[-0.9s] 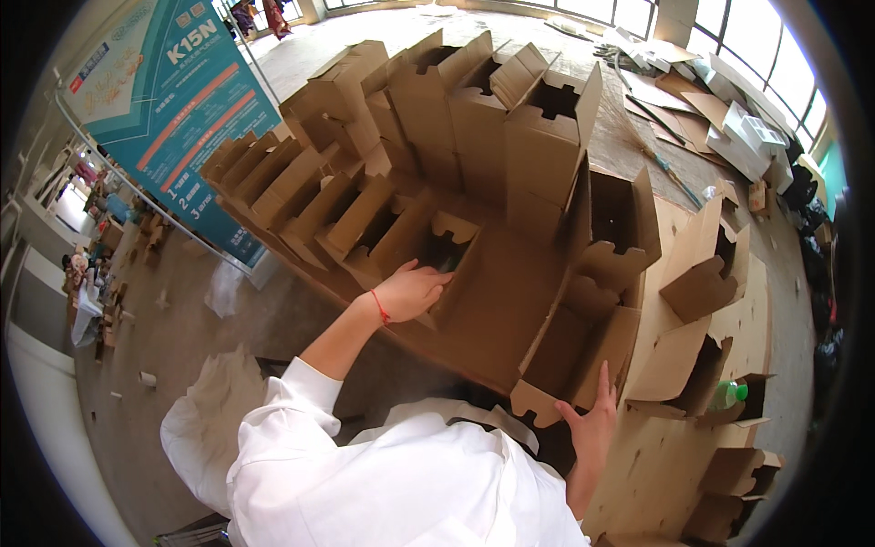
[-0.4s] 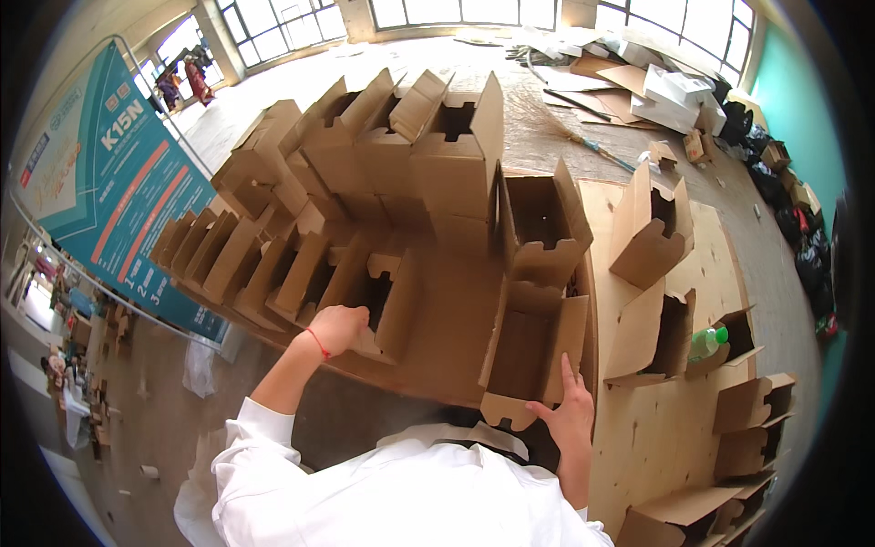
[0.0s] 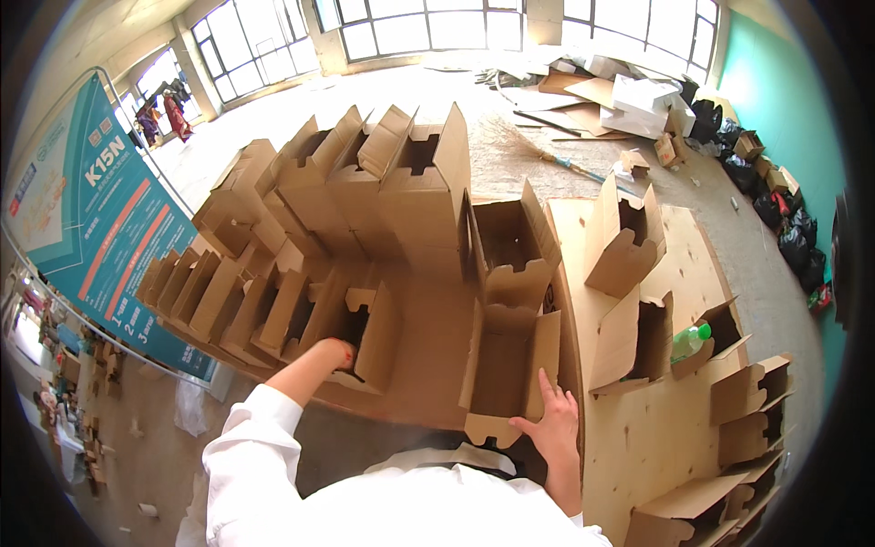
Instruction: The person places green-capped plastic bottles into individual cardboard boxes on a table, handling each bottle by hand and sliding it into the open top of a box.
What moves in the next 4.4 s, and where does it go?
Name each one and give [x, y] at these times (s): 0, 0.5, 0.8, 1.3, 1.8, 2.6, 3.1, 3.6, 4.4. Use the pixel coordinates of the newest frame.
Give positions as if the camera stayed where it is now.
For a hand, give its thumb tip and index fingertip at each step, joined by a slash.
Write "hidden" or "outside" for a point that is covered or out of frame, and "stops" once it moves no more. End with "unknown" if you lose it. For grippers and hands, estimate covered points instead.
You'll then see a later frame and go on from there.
clear bottle with green cap: hidden hidden [351, 343] [413, 345] [507, 359] [513, 358] [513, 358] [513, 358] hidden
left hand: [337, 361]/[341, 361] [370, 363]/[370, 356] [353, 335]/[355, 337] [361, 395]/[394, 361] [507, 380]/[503, 375] [475, 405]/[492, 391] [483, 400]/[484, 373] [490, 395]/[505, 374] [489, 394]/[483, 357]
right hand: [512, 424]/[544, 371] [510, 424]/[545, 371] [511, 424]/[546, 371] [511, 422]/[544, 372] [511, 421]/[539, 374] [502, 432]/[526, 387] [529, 406]/[536, 370] [526, 349]/[542, 313] [513, 338]/[516, 323]

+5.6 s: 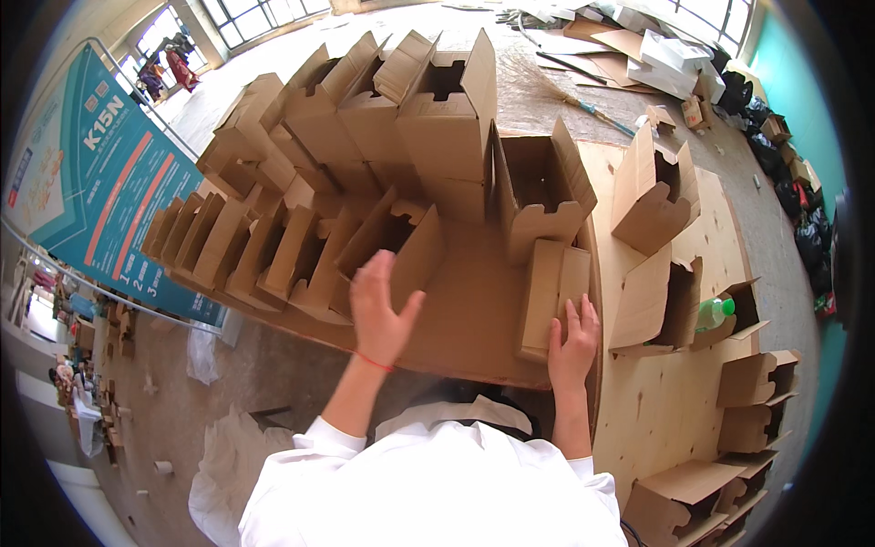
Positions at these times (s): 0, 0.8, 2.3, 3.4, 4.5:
clear bottle with green cap: hidden hidden hidden [462, 307] [487, 308]
small brown cardboard box: [394, 249] [484, 301] stops
small brown cardboard box: [314, 263] [315, 271] [321, 260] [381, 284] [381, 284]
left hand: [424, 299]/[405, 263] [322, 243]/[325, 241] [340, 307]/[335, 295] [423, 302]/[430, 272] [484, 339]/[487, 308]
right hand: [558, 322]/[569, 302] [504, 329]/[512, 305] [503, 333]/[513, 307] [513, 332]/[524, 306] [502, 338]/[510, 308]

